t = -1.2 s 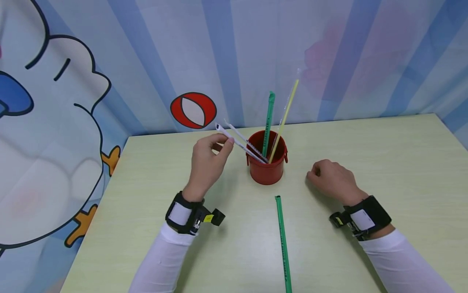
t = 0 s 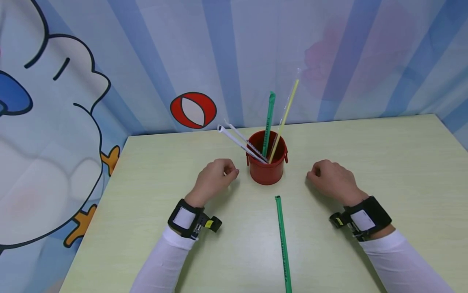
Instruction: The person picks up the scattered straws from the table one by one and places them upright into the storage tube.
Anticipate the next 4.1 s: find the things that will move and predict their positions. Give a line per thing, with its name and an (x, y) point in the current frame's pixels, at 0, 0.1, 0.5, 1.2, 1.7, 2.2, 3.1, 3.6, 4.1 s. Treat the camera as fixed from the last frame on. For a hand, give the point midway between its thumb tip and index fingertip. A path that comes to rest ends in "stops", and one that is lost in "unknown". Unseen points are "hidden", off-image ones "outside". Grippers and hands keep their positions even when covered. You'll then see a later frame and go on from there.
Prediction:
green wrapped straw: (284, 245) (284, 245) (284, 245) (284, 245) (284, 245) (283, 246) (284, 246) (289, 243) (293, 232)
left hand: (237, 172) (237, 175) (240, 182) stops
right hand: (307, 177) (307, 177) (307, 177) (304, 180) (288, 200) (282, 212) (279, 214) (281, 207) (284, 195)

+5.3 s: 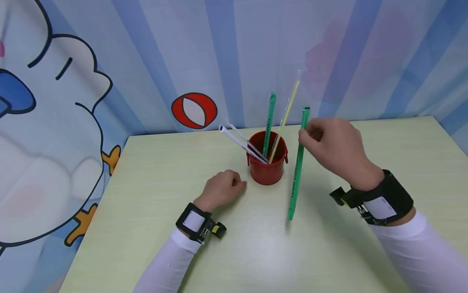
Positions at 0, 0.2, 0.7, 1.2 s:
green wrapped straw: (298, 165) (301, 153) (310, 117) (309, 109)
right hand: (298, 139) (302, 128) (316, 100) (316, 91)

